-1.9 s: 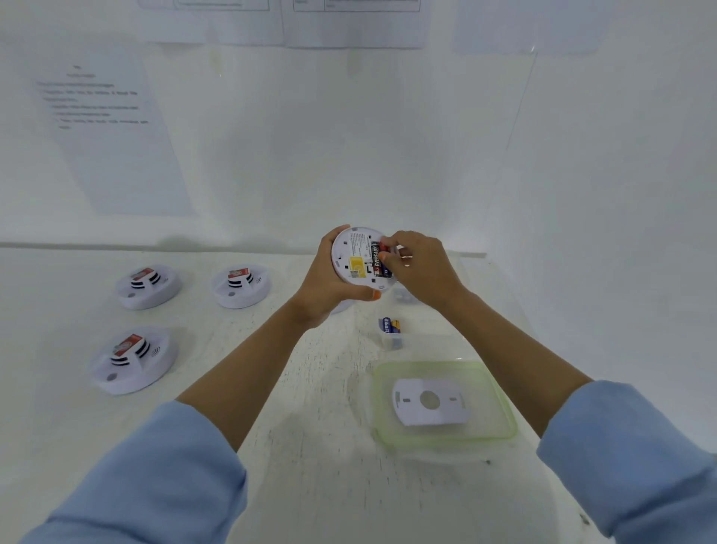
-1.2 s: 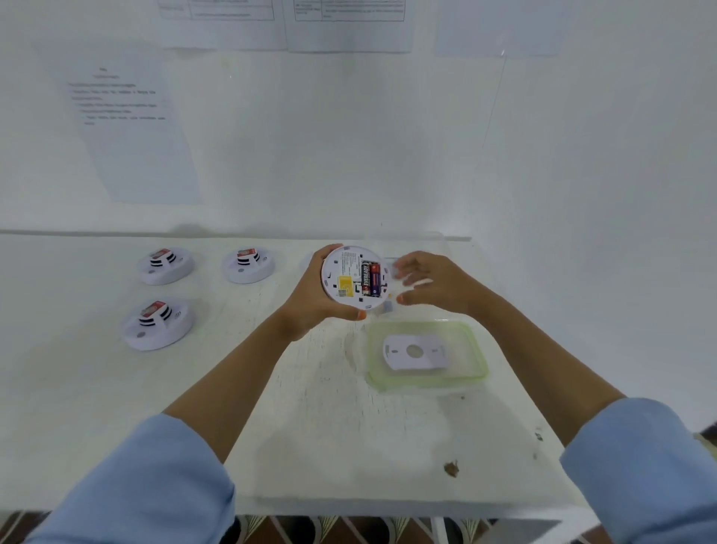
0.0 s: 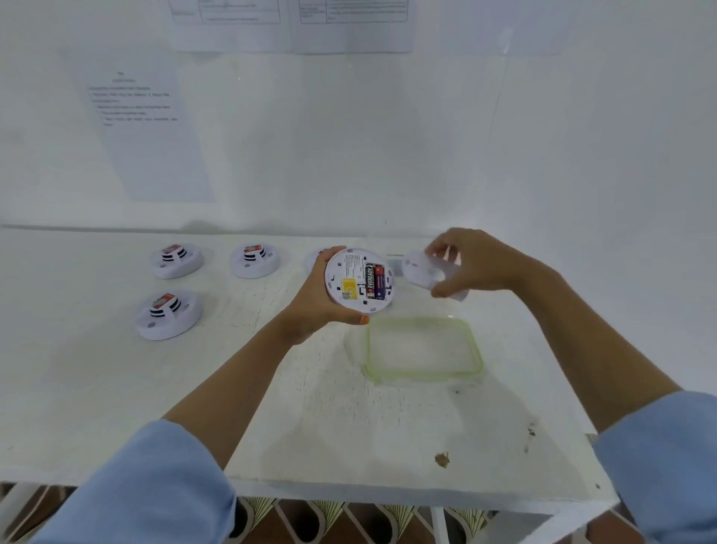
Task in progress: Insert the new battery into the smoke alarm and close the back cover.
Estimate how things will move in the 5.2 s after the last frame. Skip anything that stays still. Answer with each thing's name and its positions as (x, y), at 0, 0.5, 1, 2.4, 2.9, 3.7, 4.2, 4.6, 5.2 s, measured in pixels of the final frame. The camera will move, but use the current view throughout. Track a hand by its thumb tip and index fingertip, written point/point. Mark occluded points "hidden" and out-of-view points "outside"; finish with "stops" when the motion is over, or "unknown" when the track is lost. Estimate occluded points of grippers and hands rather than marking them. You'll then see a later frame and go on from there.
white round smoke alarm: (360, 280) (357, 250) (361, 240) (367, 227) (370, 221) (276, 290) (277, 298) stops
white plastic back cover: (432, 274) (366, 248) (365, 238) (372, 224) (383, 218) hidden hidden hidden hidden
left hand: (367, 324)/(356, 255) (368, 290)/(361, 226) (366, 279)/(362, 219) (379, 259)/(363, 206) (392, 250)/(361, 180) (268, 310)/(266, 269) (270, 316)/(268, 275) stops
right hand: (432, 293)/(425, 256) (365, 269)/(355, 228) (363, 257)/(352, 220) (368, 239)/(360, 205) (364, 221)/(376, 195) (255, 304)/(297, 270) (269, 318)/(294, 275) (272, 317)/(296, 274) (278, 315)/(305, 283)

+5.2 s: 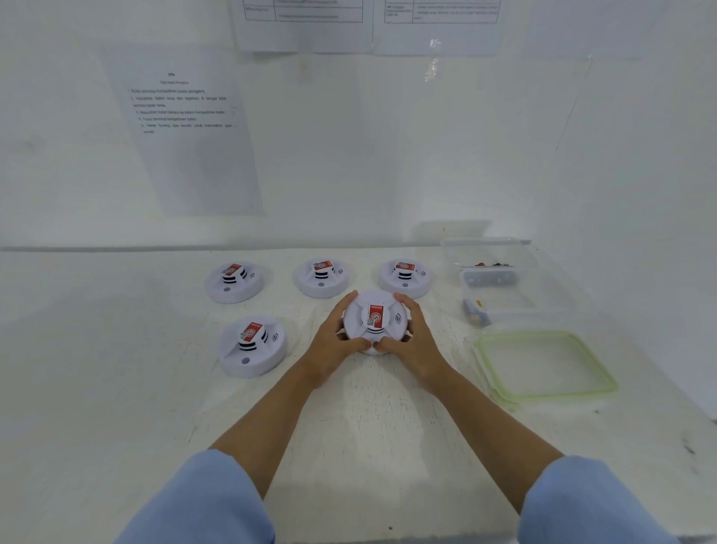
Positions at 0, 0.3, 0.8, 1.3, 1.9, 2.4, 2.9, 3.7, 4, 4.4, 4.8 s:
white round smoke alarm: (375, 321) (375, 321) (374, 323) (375, 324) (375, 324) (375, 324) (375, 325) (375, 324) (374, 324) (380, 341) (382, 335)
left hand: (372, 338)/(357, 295) (369, 340)/(358, 294) (362, 337)/(363, 300) (365, 335)/(363, 300) (363, 337)/(363, 299) (363, 337)/(363, 300) (364, 338)/(362, 301) (365, 335)/(361, 300) (364, 334)/(362, 298) (367, 345)/(365, 309) (365, 324)/(365, 297)
right hand: (376, 339)/(394, 301) (392, 338)/(385, 300) (391, 337)/(383, 301) (391, 337)/(384, 302) (391, 337)/(384, 303) (390, 336)/(384, 303) (391, 333)/(385, 303) (392, 334)/(384, 303) (390, 333)/(383, 302) (394, 348)/(389, 316) (395, 334)/(395, 307)

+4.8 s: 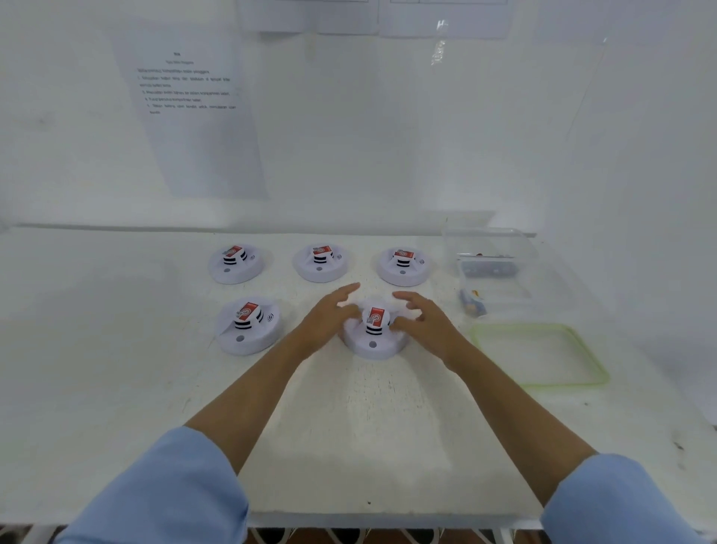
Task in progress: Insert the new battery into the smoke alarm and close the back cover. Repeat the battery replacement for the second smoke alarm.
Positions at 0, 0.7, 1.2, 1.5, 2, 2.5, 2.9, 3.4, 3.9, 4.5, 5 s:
white round smoke alarm: (402, 266) (403, 263) (401, 252) (426, 218) (510, 232) (523, 216) (523, 225) (519, 229) (516, 229) (509, 236) (506, 239)
white plastic back cover: hidden hidden hidden hidden hidden (529, 215) (521, 225) (518, 229) (516, 228) (513, 235) (511, 237)
left hand: (359, 309)/(361, 282) (394, 282)/(386, 246) (395, 274)/(387, 237) (421, 243)/(408, 202) (514, 266)/(488, 208) (535, 253)/(513, 200) (525, 268)/(508, 201) (520, 267)/(503, 204) (519, 265)/(500, 207) (513, 272)/(500, 215) (507, 274)/(494, 219)
right hand: (389, 319)/(391, 293) (398, 278)/(425, 253) (398, 273)/(417, 243) (426, 244)/(444, 206) (520, 256)/(519, 209) (538, 217)/(516, 219) (531, 224)/(531, 204) (527, 227)/(528, 204) (516, 250)/(510, 202) (518, 256)/(498, 215) (514, 255)/(500, 216)

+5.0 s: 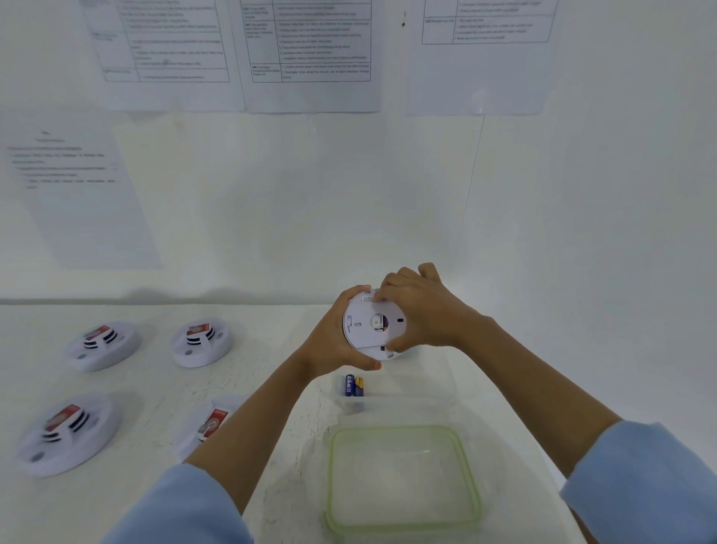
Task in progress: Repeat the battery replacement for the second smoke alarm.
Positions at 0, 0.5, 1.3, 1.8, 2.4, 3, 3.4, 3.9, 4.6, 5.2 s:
white round smoke alarm: (376, 323) (375, 321) (334, 341) (340, 382) (341, 347) (344, 332) (335, 328) (340, 324) (352, 325) (339, 312)
white plastic back cover: (379, 322) (377, 319) (394, 427) (403, 476) stops
blue and yellow battery: hidden hidden (347, 338) (355, 374) (356, 344) (360, 336) (383, 344) (370, 386) stops
black and silver battery: hidden hidden (357, 342) (366, 382) hidden hidden (352, 328) (357, 325) (371, 328) (378, 386)
left hand: (378, 365)/(372, 297) (377, 363)/(373, 297) (336, 394)/(327, 310) (344, 440)/(331, 345) (335, 400)/(337, 318) (343, 379)/(342, 304) (335, 374)/(330, 300) (341, 372)/(335, 296) (353, 372)/(348, 297) (342, 353)/(331, 286)
right hand: (380, 344)/(371, 297) (381, 347)/(375, 301) (408, 457)/(391, 404) (390, 407)/(387, 383) (356, 363)/(351, 343) (351, 353)/(345, 325) (373, 372)/(377, 342) (367, 319)/(372, 315) (363, 318)/(378, 307) (386, 374)/(386, 368)

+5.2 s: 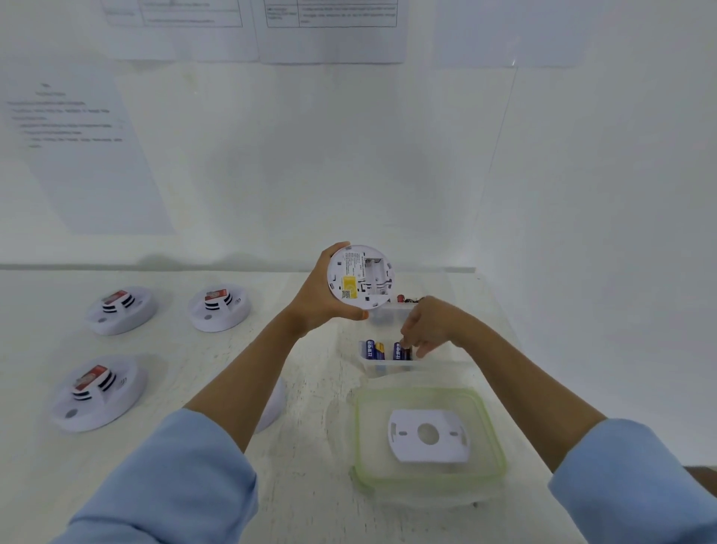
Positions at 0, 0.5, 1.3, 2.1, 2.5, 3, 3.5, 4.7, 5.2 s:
white round smoke alarm: (361, 277) (358, 268) (353, 262) (372, 270) (371, 273) (365, 270) (354, 272) (357, 277) (354, 308)
black and red battery: hidden hidden (380, 295) (385, 273) (385, 273) (373, 269) (363, 271) (367, 278) (366, 308)
black and red battery: hidden hidden hidden hidden hidden hidden hidden (377, 278) (377, 310)
left hand: (364, 318)/(352, 252) (362, 307)/(349, 244) (360, 296)/(346, 241) (374, 314)/(370, 244) (373, 319)/(370, 248) (365, 313)/(360, 246) (353, 311)/(347, 248) (360, 323)/(354, 251) (355, 361)/(353, 278)
right hand: (407, 339)/(406, 334) (380, 301)/(376, 291) (372, 306)/(373, 298) (379, 282)/(378, 256) (387, 287)/(379, 255) (384, 262)/(382, 229) (383, 304)/(392, 305) (375, 271)/(376, 259) (380, 311)/(379, 278)

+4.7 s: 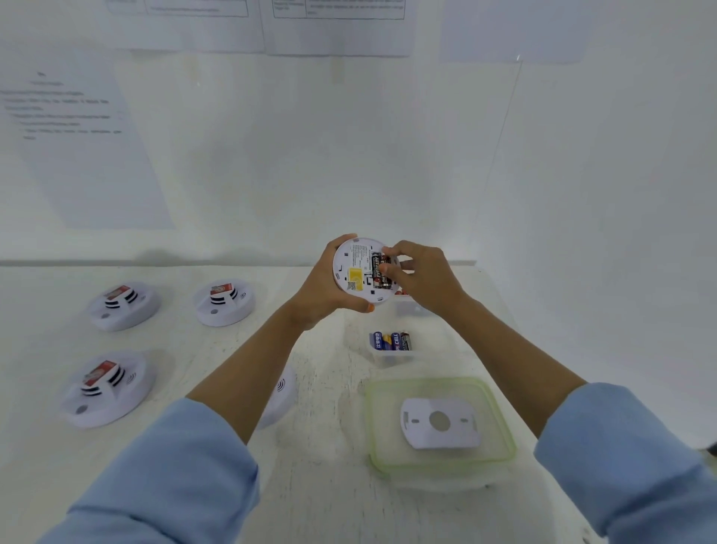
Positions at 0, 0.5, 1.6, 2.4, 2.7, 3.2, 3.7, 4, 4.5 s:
white round smoke alarm: (366, 270) (365, 300) (369, 349) (373, 288) (372, 281) (370, 281) (364, 274) (352, 256) (298, 287)
white plastic back cover: (439, 422) (439, 422) (455, 381) (379, 284) (376, 279) (373, 279) (370, 272) (371, 255) hidden
black and red battery: (376, 270) (378, 300) (380, 349) hidden hidden hidden hidden hidden hidden
black and red battery: (385, 270) (389, 302) (393, 349) hidden hidden hidden hidden hidden hidden
left hand: (370, 315)/(363, 244) (368, 352)/(364, 271) (374, 409)/(360, 313) (375, 333)/(376, 257) (375, 328)/(375, 253) (373, 325)/(371, 252) (376, 315)/(361, 246) (367, 296)/(337, 210) (283, 314)/(284, 267)
right hand: (384, 264)/(384, 252) (392, 303)/(390, 271) (454, 407)/(445, 361) (369, 309)/(366, 257) (372, 301)/(363, 254) (371, 300)/(363, 258) (363, 287)/(362, 253) (332, 281)/(349, 231) (299, 302)/(309, 266)

